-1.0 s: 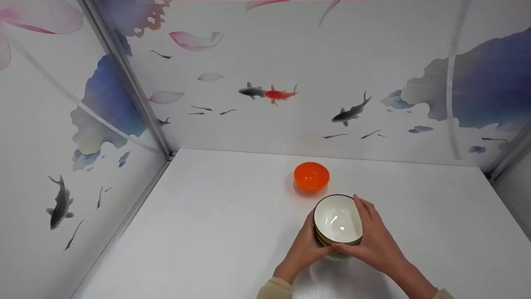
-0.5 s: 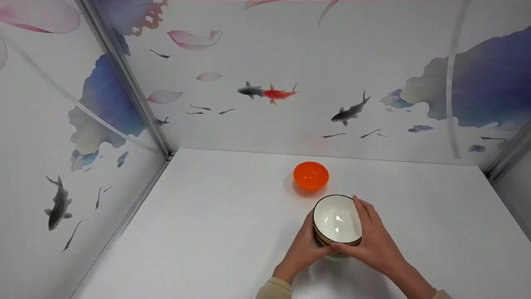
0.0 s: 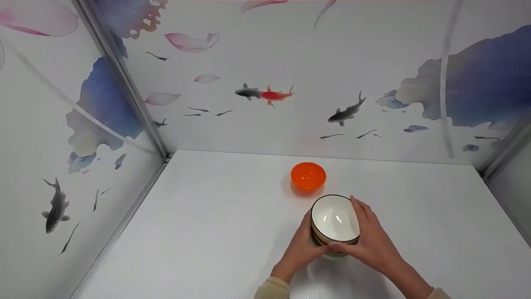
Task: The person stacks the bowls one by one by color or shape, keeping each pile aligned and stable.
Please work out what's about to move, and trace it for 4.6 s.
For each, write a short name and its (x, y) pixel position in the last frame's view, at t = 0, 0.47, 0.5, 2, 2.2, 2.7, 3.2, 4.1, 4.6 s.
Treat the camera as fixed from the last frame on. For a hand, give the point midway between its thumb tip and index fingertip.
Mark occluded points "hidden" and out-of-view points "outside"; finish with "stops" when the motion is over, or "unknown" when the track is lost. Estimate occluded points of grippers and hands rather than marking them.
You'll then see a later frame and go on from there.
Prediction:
small orange plastic bowl: (308, 177) (308, 177) (308, 177) (308, 177) (308, 177) (308, 177) (308, 176) (307, 169) (327, 194)
left hand: (332, 221) (325, 222) (325, 222) (309, 192) (304, 184) (305, 180) (307, 179) (306, 172) (323, 195)

